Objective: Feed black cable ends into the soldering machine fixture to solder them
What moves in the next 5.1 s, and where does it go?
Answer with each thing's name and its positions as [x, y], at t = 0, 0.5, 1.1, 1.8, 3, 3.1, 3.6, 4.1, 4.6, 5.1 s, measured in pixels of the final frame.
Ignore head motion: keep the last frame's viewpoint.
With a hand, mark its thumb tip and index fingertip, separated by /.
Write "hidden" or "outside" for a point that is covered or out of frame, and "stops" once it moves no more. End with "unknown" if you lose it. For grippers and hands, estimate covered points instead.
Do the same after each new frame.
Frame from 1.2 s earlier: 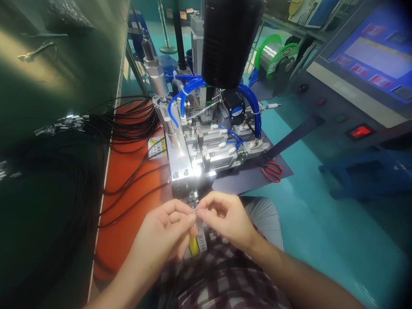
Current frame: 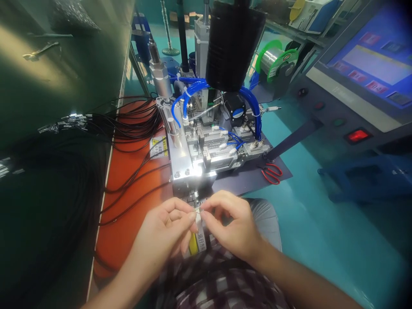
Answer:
black cable with stripped end: [103, 262] [102, 262] [105, 261] [116, 238] [116, 237] [116, 239] [113, 246] stops
left hand: [201, 211]/[193, 221] [200, 210]/[191, 218] [201, 211]/[196, 216] [202, 193]/[193, 203] [201, 194]/[194, 205] [200, 196]/[194, 204] [181, 207]/[193, 200] [175, 211]/[193, 196] [172, 214]/[193, 195] [173, 215]/[193, 195]
right hand: [205, 213]/[201, 213] [207, 213]/[201, 219] [202, 211]/[205, 214] [198, 197]/[200, 198] [197, 197]/[200, 200] [199, 196]/[202, 200] [201, 193]/[204, 198] stops

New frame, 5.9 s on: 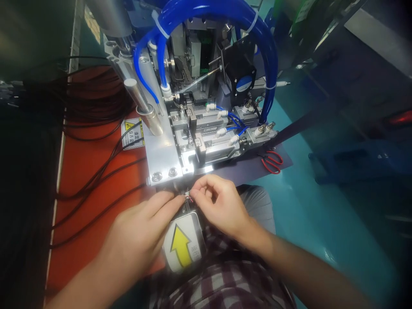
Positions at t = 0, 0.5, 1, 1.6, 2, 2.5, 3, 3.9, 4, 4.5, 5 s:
black cable with stripped end: [54, 293] [49, 296] [49, 294] [45, 296] [46, 295] hidden hidden hidden hidden hidden hidden
left hand: [168, 211]/[182, 200] [169, 215]/[182, 200] [169, 214]/[183, 200] [166, 213]/[183, 200] [165, 217]/[182, 200] [165, 214]/[182, 200] [163, 215]/[181, 199] [159, 216]/[184, 198] [159, 217]/[184, 198] [165, 212]/[184, 197] [162, 213]/[182, 198]

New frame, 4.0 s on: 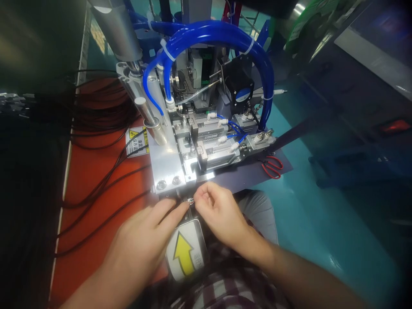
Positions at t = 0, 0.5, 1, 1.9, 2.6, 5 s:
black cable with stripped end: hidden hidden hidden outside [147, 223] [100, 221]
left hand: [162, 224]/[186, 205] [168, 219]/[187, 203] [166, 220]/[185, 204] [159, 220]/[179, 207] [113, 234]/[145, 217] unknown
right hand: [198, 201]/[199, 206] [196, 194]/[199, 204] stops

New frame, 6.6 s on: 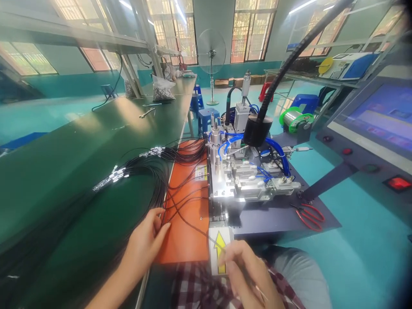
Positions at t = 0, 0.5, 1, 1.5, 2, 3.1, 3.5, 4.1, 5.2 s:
black cable with stripped end: [180, 216] [175, 226] [173, 229] [181, 220] [179, 222] stops
left hand: [168, 224]/[164, 216] [135, 221]/[134, 219] [216, 248]/[220, 252] [230, 217]/[225, 219] [226, 215]/[224, 221] [230, 220]/[226, 226] [228, 220]/[224, 225] [231, 222]/[225, 226] [227, 220]/[221, 230]
right hand: [231, 262]/[222, 271] [224, 269]/[212, 273] [235, 235]/[237, 239] [232, 221]/[233, 225] [230, 227]/[230, 231] [228, 227]/[233, 231] [230, 227]/[233, 229] [228, 222]/[231, 227] [227, 224]/[230, 228]

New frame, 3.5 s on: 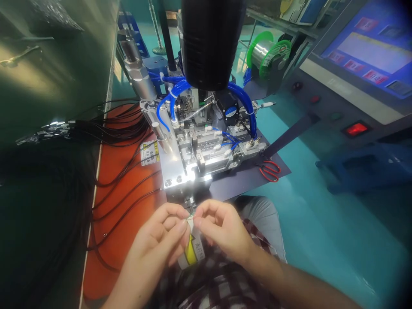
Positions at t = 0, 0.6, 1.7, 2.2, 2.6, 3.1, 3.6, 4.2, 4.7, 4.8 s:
black cable with stripped end: [102, 259] [95, 263] [98, 259] [98, 260] [97, 262] [97, 265] [96, 268] [100, 260] [105, 255] [105, 254]
left hand: [188, 217]/[186, 220] [191, 222]/[186, 223] [187, 216]/[183, 227] [186, 213]/[183, 224] [188, 214]/[184, 225] [193, 216]/[184, 230] [191, 218]/[186, 228] [186, 215]/[188, 214] [172, 220]/[187, 204] [173, 219]/[187, 203]
right hand: [193, 223]/[197, 224] [188, 221]/[194, 222] [188, 221]/[193, 223] [187, 225]/[191, 231] [189, 219]/[193, 223] [190, 216]/[191, 219] [194, 214]/[198, 222] [200, 200]/[206, 209] [195, 196]/[201, 204] [195, 196]/[200, 203]

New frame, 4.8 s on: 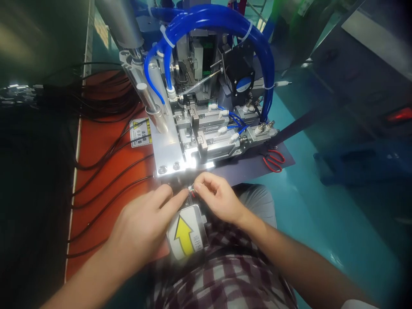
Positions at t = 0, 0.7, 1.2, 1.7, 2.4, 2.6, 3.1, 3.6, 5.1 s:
left hand: [168, 210]/[185, 193] [166, 209]/[184, 191] [167, 210]/[185, 191] [170, 210]/[185, 191] [170, 206]/[187, 191] [171, 206]/[187, 190] [172, 206]/[187, 191] [175, 204]/[187, 190] [169, 205]/[187, 191]

